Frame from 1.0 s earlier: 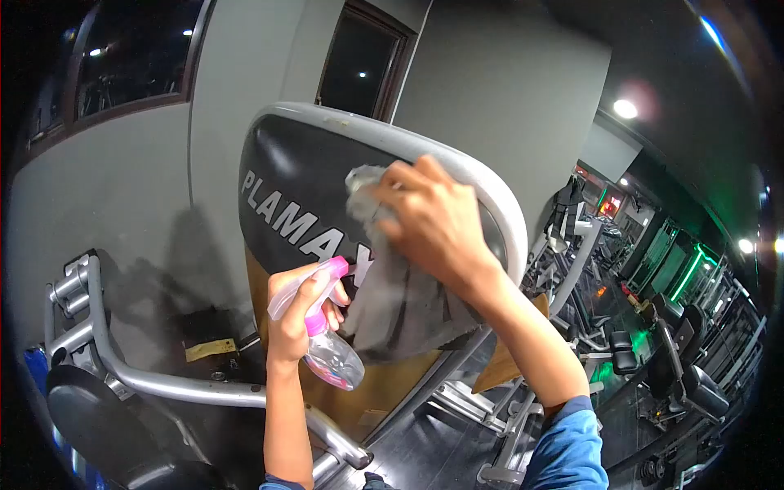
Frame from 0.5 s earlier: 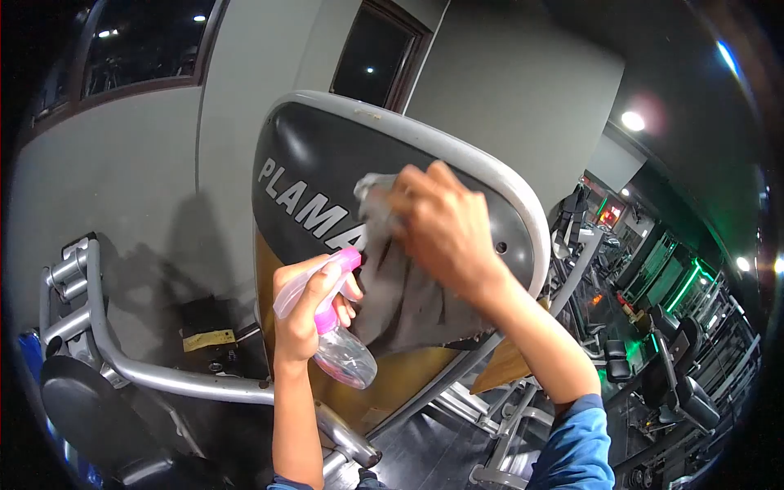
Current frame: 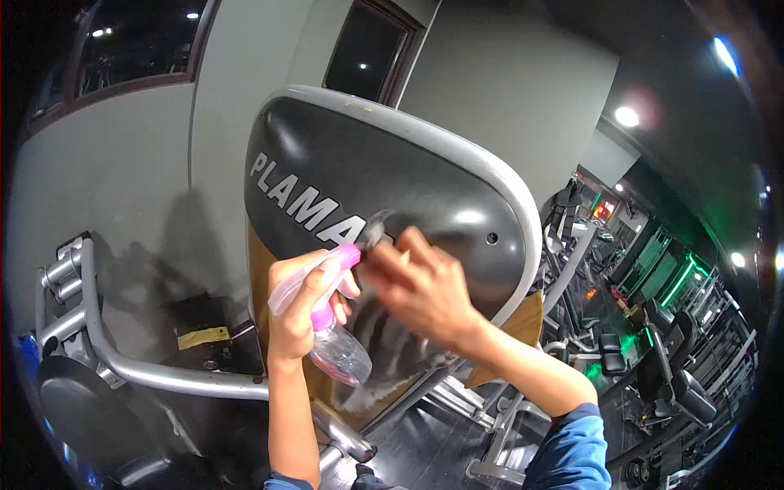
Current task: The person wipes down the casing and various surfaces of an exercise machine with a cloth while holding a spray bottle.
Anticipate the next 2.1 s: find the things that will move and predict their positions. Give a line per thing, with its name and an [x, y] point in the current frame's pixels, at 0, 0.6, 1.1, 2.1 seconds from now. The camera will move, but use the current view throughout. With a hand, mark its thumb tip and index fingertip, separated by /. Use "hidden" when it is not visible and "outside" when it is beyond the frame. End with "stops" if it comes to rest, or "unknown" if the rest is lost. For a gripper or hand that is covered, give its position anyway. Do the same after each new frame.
gray cleaning cloth: [390, 321] [352, 341] [414, 320] [460, 320]
clear spray bottle with pink nozzle: [328, 331] [279, 331] [297, 335] [365, 352]
left hand: [325, 263]/[353, 276] [265, 259]/[302, 276] [294, 263]/[326, 280] [384, 287]/[397, 303]
right hand: [388, 283]/[385, 276] [359, 308]/[353, 295] [440, 291]/[427, 279] [498, 297]/[496, 291]

